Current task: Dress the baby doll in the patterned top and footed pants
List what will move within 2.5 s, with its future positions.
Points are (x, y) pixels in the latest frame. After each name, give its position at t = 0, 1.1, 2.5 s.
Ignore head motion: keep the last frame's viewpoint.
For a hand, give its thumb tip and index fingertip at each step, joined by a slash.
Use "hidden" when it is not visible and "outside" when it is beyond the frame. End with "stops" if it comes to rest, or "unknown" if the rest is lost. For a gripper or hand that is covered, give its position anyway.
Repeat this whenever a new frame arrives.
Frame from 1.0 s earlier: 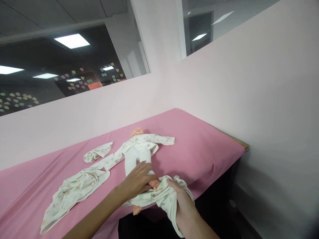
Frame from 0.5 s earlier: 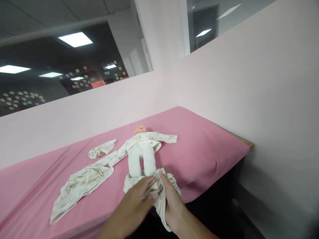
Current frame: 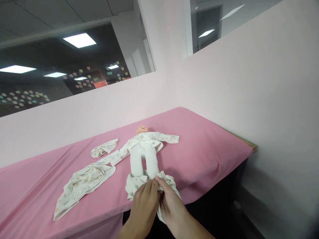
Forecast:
patterned baby pants: (155, 186) (149, 179) (147, 172)
left hand: (153, 192)/(159, 188) (142, 185)/(141, 177) (128, 159)/(127, 164)
right hand: (157, 176)/(156, 176) (167, 168)/(165, 172) (160, 151)/(159, 154)

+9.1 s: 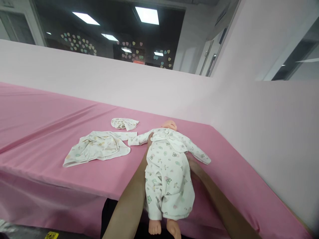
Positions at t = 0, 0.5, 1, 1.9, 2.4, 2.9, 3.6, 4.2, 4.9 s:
baby doll: (168, 156) (171, 155) (171, 158) (172, 160) (171, 158) (172, 161) stops
patterned baby pants: (169, 178) (174, 178) (173, 181) (172, 181) (171, 177) (172, 179) (173, 188) stops
patterned baby top: (169, 138) (170, 137) (170, 137) (169, 137) (165, 137) (171, 139) (174, 146) (174, 147) (174, 150)
right hand: (180, 152)/(175, 157) (185, 146)/(181, 145) (186, 143)/(186, 146) (160, 147)/(163, 149) (168, 136)/(169, 140) (187, 151)/(186, 151) (190, 156)/(190, 152) (194, 154)/(195, 157) (194, 169)/(193, 173)

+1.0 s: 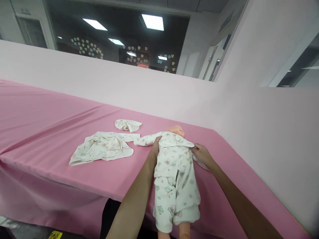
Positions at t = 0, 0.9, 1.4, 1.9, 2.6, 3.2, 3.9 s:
patterned baby pants: (176, 185) (175, 185) (174, 181) (175, 182) (176, 192) stops
patterned baby top: (173, 140) (173, 140) (169, 140) (174, 142) (177, 149) (178, 150) (177, 153)
left hand: (163, 136)/(168, 137) (162, 133)/(170, 135) (162, 134)/(170, 137) (165, 143)/(162, 145) (160, 158)/(158, 162) (159, 154)/(162, 153) (153, 163)/(154, 160)
right hand: (189, 147)/(190, 150) (163, 150)/(166, 152) (172, 139)/(172, 143) (190, 155)/(189, 155) (194, 160)/(194, 156) (197, 158)/(198, 162) (197, 173)/(196, 178)

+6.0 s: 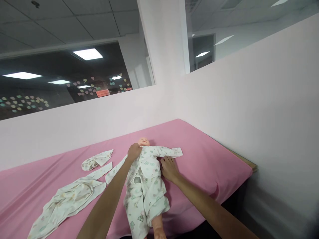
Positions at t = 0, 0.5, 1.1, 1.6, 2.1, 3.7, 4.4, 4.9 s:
left hand: (141, 147)/(141, 149) (140, 148)/(140, 147) (139, 148)/(140, 148) (139, 148)/(139, 148) (139, 149)/(140, 149) (140, 156)/(141, 151) (139, 161)/(141, 160) (139, 164)/(134, 168)

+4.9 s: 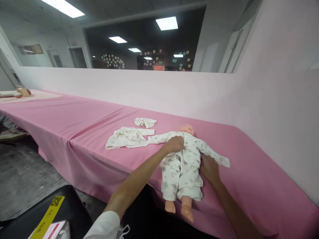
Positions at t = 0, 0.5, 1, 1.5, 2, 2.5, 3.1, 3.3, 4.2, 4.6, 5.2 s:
baby doll: (184, 156) (184, 156) (184, 156) (184, 156) (184, 156) (184, 156) (184, 156) (184, 154) (185, 148) (182, 156) (184, 157)
patterned baby top: (187, 145) (187, 145) (188, 145) (188, 145) (188, 143) (186, 141) (185, 142) (180, 139) (170, 143) (187, 141) (196, 150)
left hand: (184, 148)/(180, 148) (183, 146)/(180, 147) (180, 147)/(182, 147) (190, 152)/(185, 152) (185, 144)/(182, 141) (176, 134)/(177, 135) (164, 131)/(162, 130) (169, 134)/(166, 133) (154, 136)/(154, 137) (165, 142)/(167, 144) (187, 134)/(186, 137)
right hand: (202, 160)/(201, 160) (202, 161)/(201, 161) (202, 160)/(200, 160) (202, 161)/(201, 161) (208, 151)/(204, 154) (197, 141)/(197, 144) (216, 143)/(217, 147) unknown

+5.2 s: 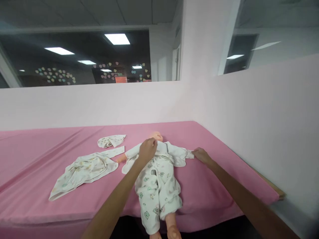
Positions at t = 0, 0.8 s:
left hand: (154, 142)/(155, 145) (171, 152)/(172, 149)

